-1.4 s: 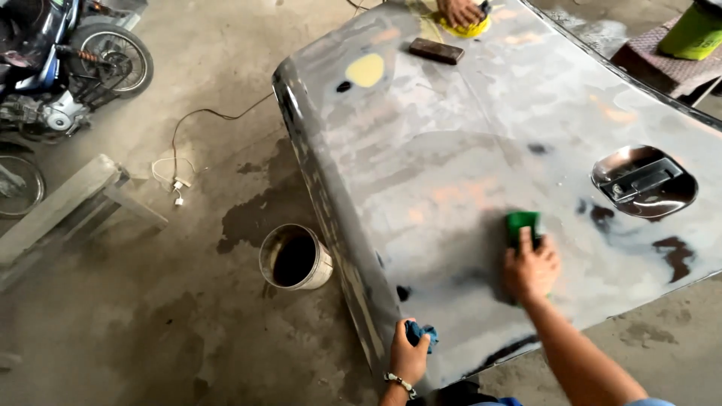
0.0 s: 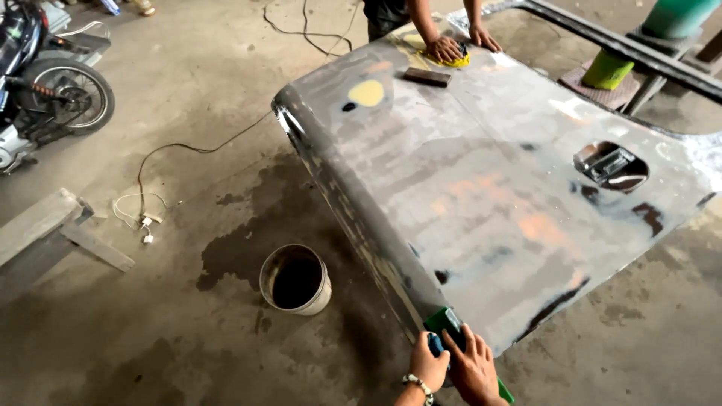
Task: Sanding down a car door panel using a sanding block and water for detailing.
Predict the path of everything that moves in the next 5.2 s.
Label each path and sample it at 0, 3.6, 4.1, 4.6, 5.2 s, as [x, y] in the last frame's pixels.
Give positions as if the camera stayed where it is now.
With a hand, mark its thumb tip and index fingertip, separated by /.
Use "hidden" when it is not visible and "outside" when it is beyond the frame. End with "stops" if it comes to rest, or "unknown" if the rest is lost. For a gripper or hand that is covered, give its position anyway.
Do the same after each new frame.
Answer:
green sanding block with sandpaper: [465, 350] [413, 239] [408, 241] [403, 242] [337, 272]
blue rag: [435, 344] hidden hidden [402, 268] [320, 281]
right hand: [453, 362]/[444, 329] [405, 245]/[413, 240] unknown

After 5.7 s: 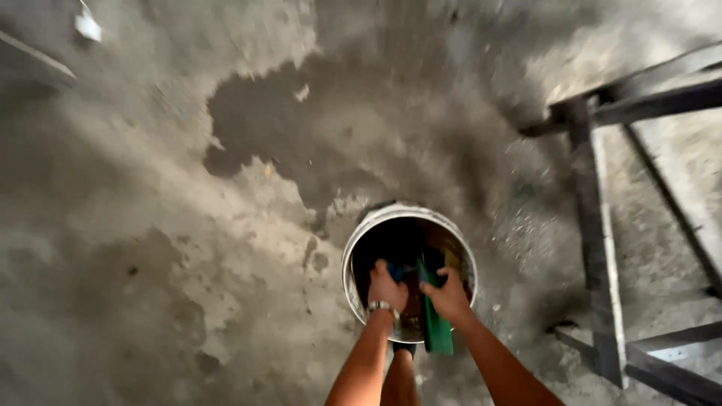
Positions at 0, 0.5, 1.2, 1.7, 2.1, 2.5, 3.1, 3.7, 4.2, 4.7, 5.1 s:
green sanding block with sandpaper: [435, 310] [453, 268] [368, 313] outside outside outside outside outside outside outside outside
blue rag: [394, 273] [391, 299] [385, 358] outside outside outside outside outside outside outside outside
left hand: [402, 283]/[381, 262] [439, 236]/[428, 219] [411, 379]/[395, 344] outside outside outside outside outside outside outside outside
right hand: [422, 283]/[439, 270] [451, 230]/[472, 213] [381, 320]/[381, 313] outside outside outside outside outside outside outside outside

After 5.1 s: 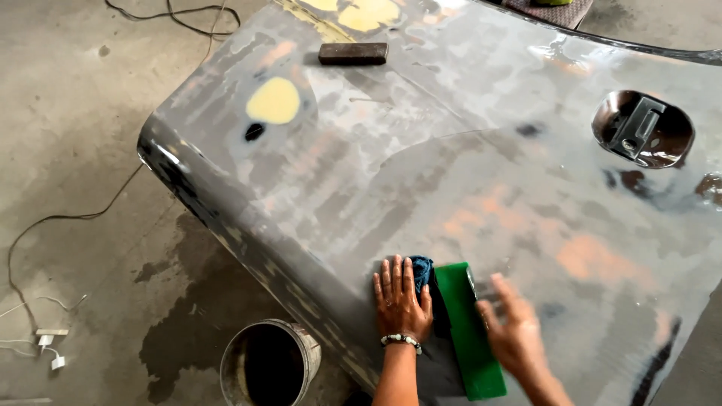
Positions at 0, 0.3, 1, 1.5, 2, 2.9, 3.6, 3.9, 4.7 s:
green sanding block with sandpaper: [469, 329] [469, 329] [464, 329] [434, 304] [415, 277] [420, 274] [430, 294] [438, 239] [457, 243]
blue rag: [422, 280] [420, 276] [509, 295] [530, 291] [528, 291] [535, 286] stops
left hand: [425, 285]/[406, 257] [421, 284]/[406, 258] [514, 313]/[472, 259] [455, 347]/[453, 287] [464, 306]/[444, 258] [445, 281]/[434, 251] [469, 310]/[459, 269] [475, 240]/[464, 215] [492, 241]/[486, 218]
right hand: [482, 304]/[499, 274] [508, 285]/[549, 264] [521, 295]/[546, 265] [526, 289]/[559, 268] [525, 287]/[563, 269] [531, 283]/[570, 266] stops

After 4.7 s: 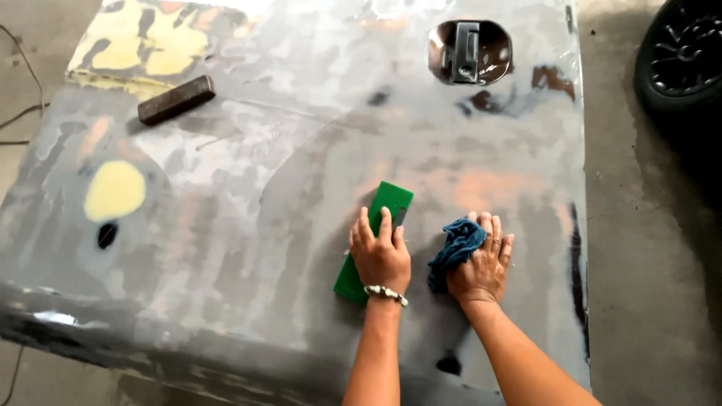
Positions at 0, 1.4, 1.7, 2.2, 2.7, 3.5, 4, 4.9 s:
green sanding block with sandpaper: [375, 241] [393, 300] [363, 253] [376, 285] [402, 327] [410, 335] [406, 321] [405, 308]
blue rag: [458, 248] [457, 246] [457, 246] [460, 247] [464, 287] [466, 293] [470, 302] [471, 310]
left hand: [399, 227]/[384, 209] [415, 279]/[396, 254] [387, 239]/[370, 220] [403, 272]/[387, 250] [431, 317]/[413, 293] [440, 325]/[422, 299] [436, 308]/[419, 284] [434, 296]/[417, 273]
right hand: [451, 243]/[475, 213] [450, 242]/[474, 212] [450, 243]/[477, 212] [455, 247]/[478, 215] [466, 292]/[475, 250] [473, 297]/[474, 262] [474, 298]/[478, 263] [473, 304]/[480, 267]

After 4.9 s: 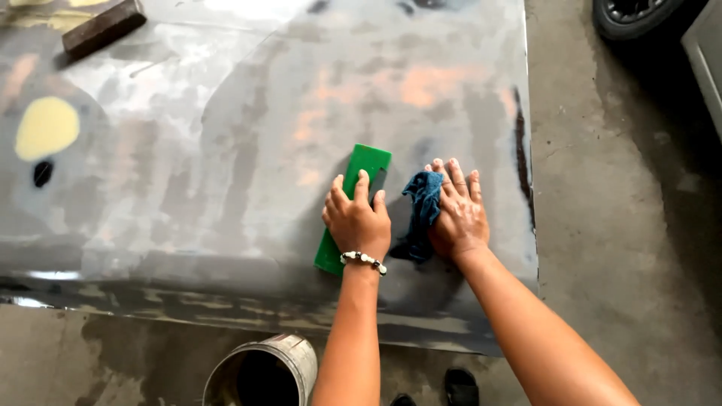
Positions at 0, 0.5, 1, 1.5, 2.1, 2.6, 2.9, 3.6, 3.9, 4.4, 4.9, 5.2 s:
green sanding block with sandpaper: [354, 209] [366, 218] [373, 243] [376, 269] [359, 243] [323, 254] [362, 288] [380, 312] [297, 282] [286, 292] [293, 294] [295, 301]
blue rag: [422, 209] [421, 202] [425, 204] [423, 202] [421, 217] [429, 246] stops
left hand: [381, 193]/[363, 173] [392, 204]/[372, 183] [402, 229]/[381, 206] [406, 252]/[384, 228] [386, 224]/[361, 204] [353, 233]/[328, 216] [384, 266]/[362, 242] [404, 303]/[376, 280] [325, 262]/[298, 250] [314, 272]/[283, 262] [309, 271]/[280, 262] [314, 282]/[282, 267]
right hand: [424, 202]/[428, 165] [429, 201]/[430, 163] [428, 202]/[430, 165] [428, 204]/[429, 166] [441, 251]/[441, 204] [442, 259]/[455, 226] [445, 262]/[456, 228] [449, 265]/[457, 228] [451, 261]/[459, 227] [449, 262]/[457, 226] stops

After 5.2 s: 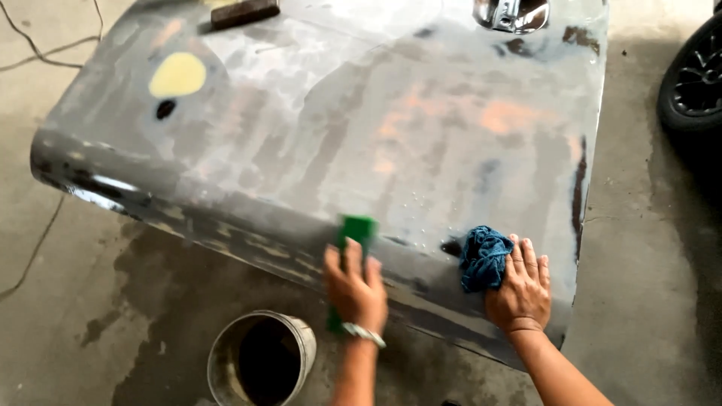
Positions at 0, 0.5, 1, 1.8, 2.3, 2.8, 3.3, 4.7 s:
green sanding block with sandpaper: [353, 271] [373, 293] [376, 295] [276, 242] [272, 233] [262, 228] [257, 223] [285, 248]
blue rag: [483, 258] [483, 256] [432, 248] [350, 221] [352, 219] [353, 223] [352, 221] [358, 227]
left hand: [373, 259]/[351, 238] [397, 293]/[370, 275] [394, 297]/[366, 276] [296, 227]/[270, 216] [289, 213]/[263, 202] [282, 212]/[258, 200] [278, 206]/[254, 192] [301, 236]/[275, 223]
right hand: [490, 274]/[506, 243] [491, 273]/[505, 244] [452, 260]/[449, 233] [375, 236]/[372, 198] [375, 237]/[369, 199] [374, 240]/[371, 201] [374, 240]/[372, 201] [379, 244]/[372, 200]

